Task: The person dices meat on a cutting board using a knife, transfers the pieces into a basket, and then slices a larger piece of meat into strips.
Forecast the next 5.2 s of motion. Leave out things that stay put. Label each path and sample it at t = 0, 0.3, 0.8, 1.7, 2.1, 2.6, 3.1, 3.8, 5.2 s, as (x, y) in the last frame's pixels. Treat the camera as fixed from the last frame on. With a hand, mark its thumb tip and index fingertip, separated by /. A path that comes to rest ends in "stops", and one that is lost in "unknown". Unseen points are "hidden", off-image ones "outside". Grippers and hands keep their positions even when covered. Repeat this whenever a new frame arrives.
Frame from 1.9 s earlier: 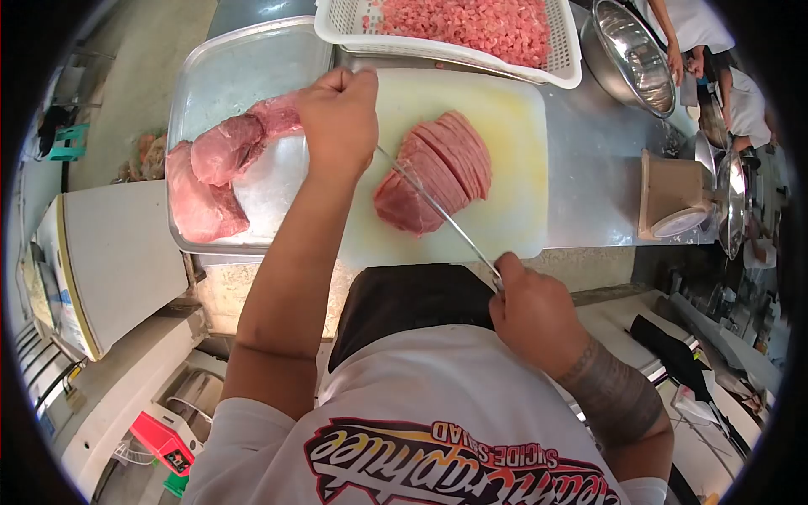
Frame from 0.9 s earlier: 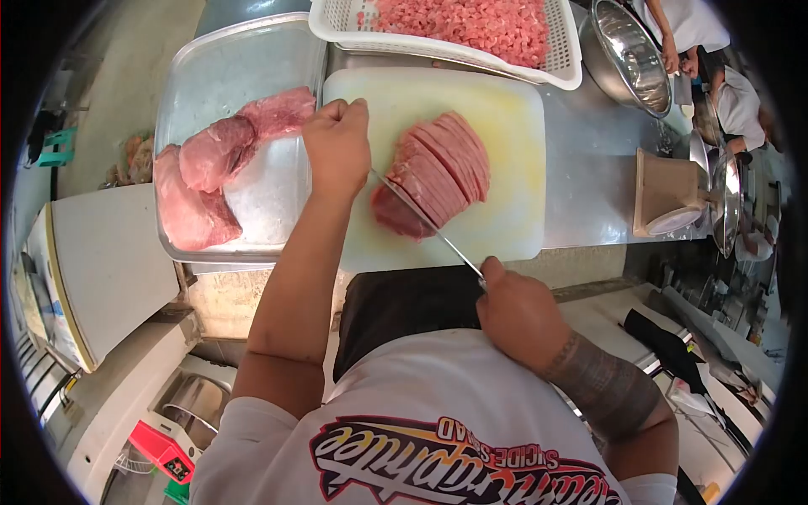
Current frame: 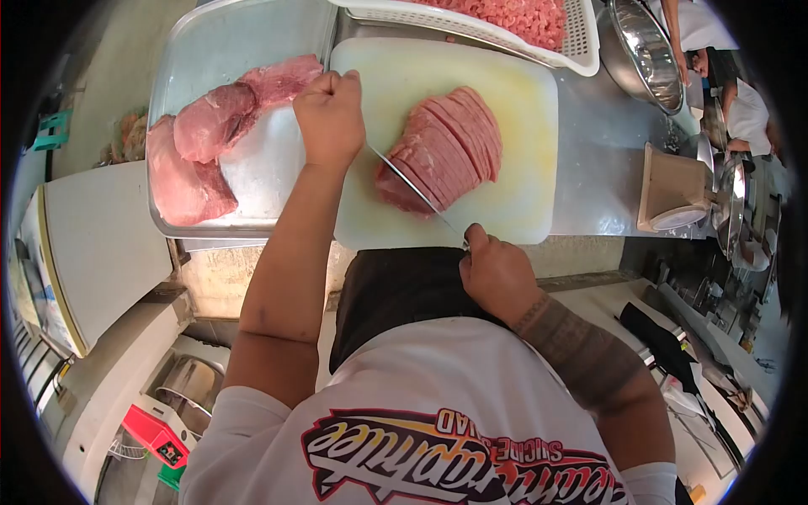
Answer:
steel cleaver knife: (412, 188) (431, 215) (402, 193) (425, 212) (381, 177) (425, 153) (564, 182) (555, 164) (556, 157)
wedge-shaped sliced meat portion: (418, 174) (418, 174) (418, 174) (418, 174) (418, 174) (418, 174) (433, 176) (433, 177) (355, 72)
left hand: (355, 78)/(341, 113) (349, 74)/(336, 119) (332, 82)/(327, 111) (394, 203)/(376, 188) (392, 200)/(374, 190) (401, 208)/(385, 164) (406, 215)/(446, 162) (416, 208)/(465, 158) (398, 50)/(378, 76)
right hand: (467, 258)/(476, 247) (498, 301)/(510, 286) (464, 261)/(472, 250) (495, 310)/(504, 294) (447, 264)/(454, 247) (474, 264)/(483, 249) (531, 251)/(540, 246) (528, 238)/(540, 232) (530, 228)/(546, 216)

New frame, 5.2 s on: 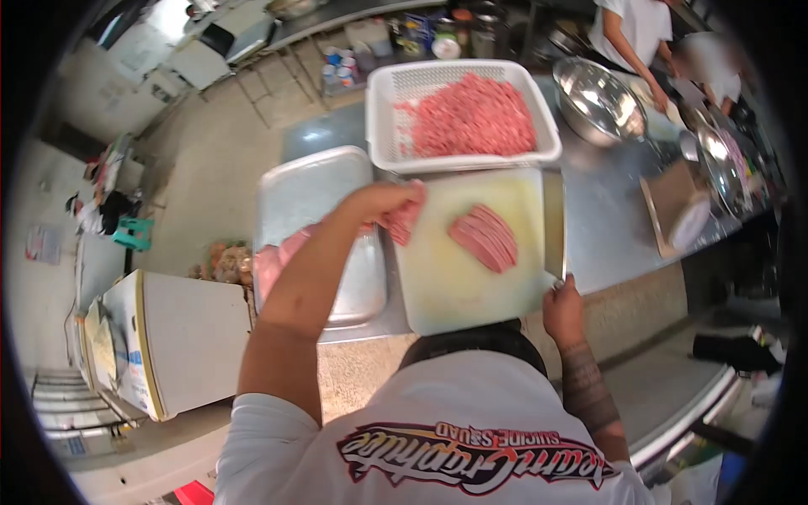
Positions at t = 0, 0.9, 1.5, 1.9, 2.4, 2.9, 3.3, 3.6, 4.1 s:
steel cleaver knife: (554, 230) (541, 226) (532, 247) (549, 236) (545, 239) (549, 238) (529, 250) (516, 251) (522, 251)
sliced pink meat portion: (485, 237) (497, 257) (498, 254) (505, 247) (505, 247) (505, 247) (509, 248) (500, 252) (500, 250)
left hand: (423, 193)/(417, 212) (487, 273)/(503, 249) (490, 265)/(485, 259) (469, 299)/(461, 279) (464, 368)/(461, 351) (435, 365)/(424, 372) (517, 251)/(490, 224) (508, 244)/(484, 222) (499, 249)/(479, 221)
right hand: (552, 291)/(564, 278) (564, 286)/(569, 280) (575, 290)/(577, 281) (582, 290)/(585, 283) (582, 289)/(583, 282) (580, 294)/(581, 284) (562, 307)/(565, 295) (549, 317)/(552, 304) (558, 310)/(559, 296)

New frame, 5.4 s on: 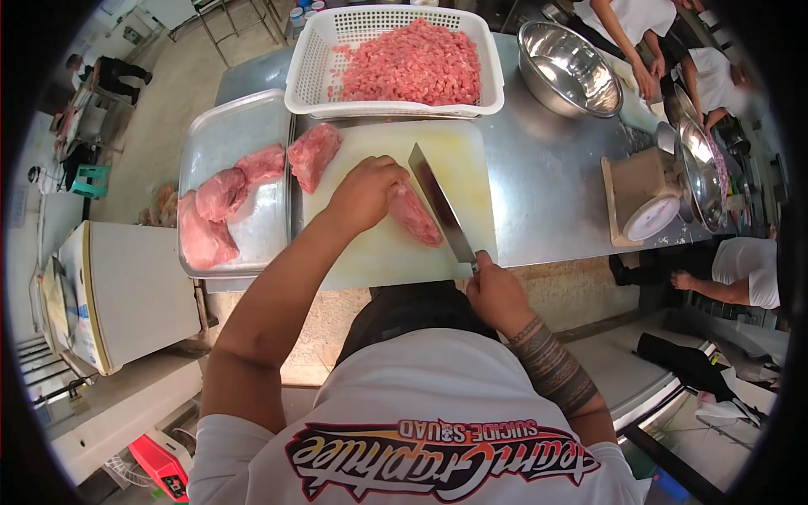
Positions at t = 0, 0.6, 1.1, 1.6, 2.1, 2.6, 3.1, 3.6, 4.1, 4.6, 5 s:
steel cleaver knife: (442, 208) (443, 208) (445, 208) (442, 206) (438, 219) (411, 190) (410, 198) (423, 199) (426, 209) (403, 186) (407, 194)
sliced pink meat portion: (413, 212) (413, 210) (411, 210) (412, 210) (414, 211) (412, 207) (414, 205) (417, 205) (418, 201) stops
left hand: (397, 190)/(405, 181) (403, 191)/(404, 182) (391, 210)/(385, 201) (404, 214)/(395, 186) (406, 213)/(398, 182) (405, 213)/(397, 183) (406, 215)/(397, 181) (409, 217)/(396, 182) (405, 213)/(394, 188) (405, 215)/(394, 175) (410, 216)/(395, 178)
right hand: (474, 280)/(479, 267) (470, 279)/(476, 265) (470, 282)/(476, 263) (478, 277)/(483, 267) (492, 310)/(496, 297) (453, 256)/(453, 248) (451, 258)/(451, 250) (465, 261)/(468, 250) (477, 298)/(483, 284) (441, 251)/(442, 232) (448, 256)/(447, 245)

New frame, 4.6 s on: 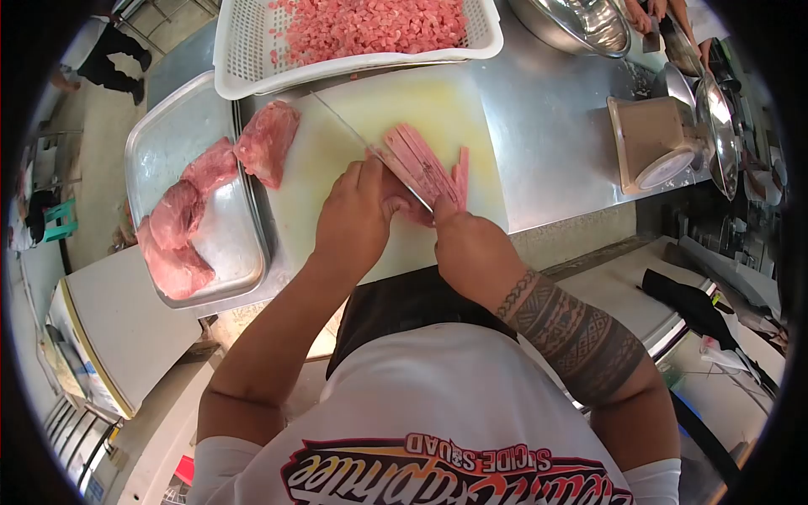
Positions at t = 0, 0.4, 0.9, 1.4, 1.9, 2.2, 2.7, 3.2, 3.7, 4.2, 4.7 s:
steel cleaver knife: (389, 165) (394, 171) (407, 154) (476, 147) (442, 203) (501, 221) (567, 188) (552, 180) (525, 180) (515, 175) (514, 176)
sliced pink meat portion: (413, 174) (415, 175) (417, 187) (425, 185) (434, 186) (447, 194) stops
thin meat strip: (462, 177) (462, 177) (462, 177) (462, 177) (462, 177) (462, 177) (470, 169) (466, 166) (480, 154) (451, 142) (451, 142)
left hand: (398, 203)/(375, 154) (404, 204)/(378, 159) (406, 204)/(377, 163) (443, 246)/(435, 234) (425, 225)/(422, 206) (437, 227)/(439, 207) (492, 224)/(493, 217) (485, 217)/(482, 212) (471, 155)/(463, 149) (435, 124)/(418, 122) (463, 177)/(462, 157)
right hand: (448, 241)/(446, 217) (456, 241)/(453, 227) (461, 210)/(459, 193) (529, 237)/(535, 223) (491, 271)/(498, 258) (545, 295)/(550, 284) (570, 266)/(574, 261) (563, 260)/(565, 251) (551, 256)/(555, 249) (545, 253)/(553, 244) (537, 255)/(547, 248)

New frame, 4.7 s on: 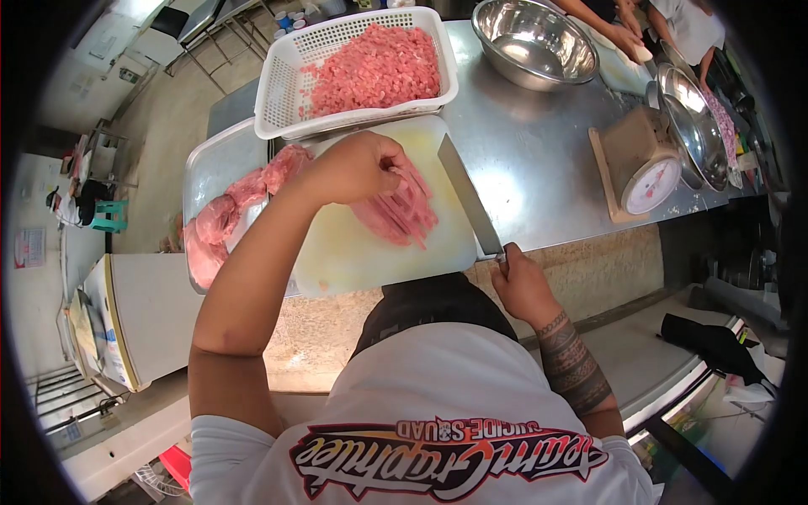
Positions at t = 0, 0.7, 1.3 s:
steel cleaver knife: (471, 199) (417, 214) (388, 222)
left hand: (398, 189)/(400, 176) (363, 216)/(349, 194) (365, 214)/(353, 196)
right hand: (497, 271)/(508, 265) (465, 299)/(473, 284) (437, 302)/(444, 286)

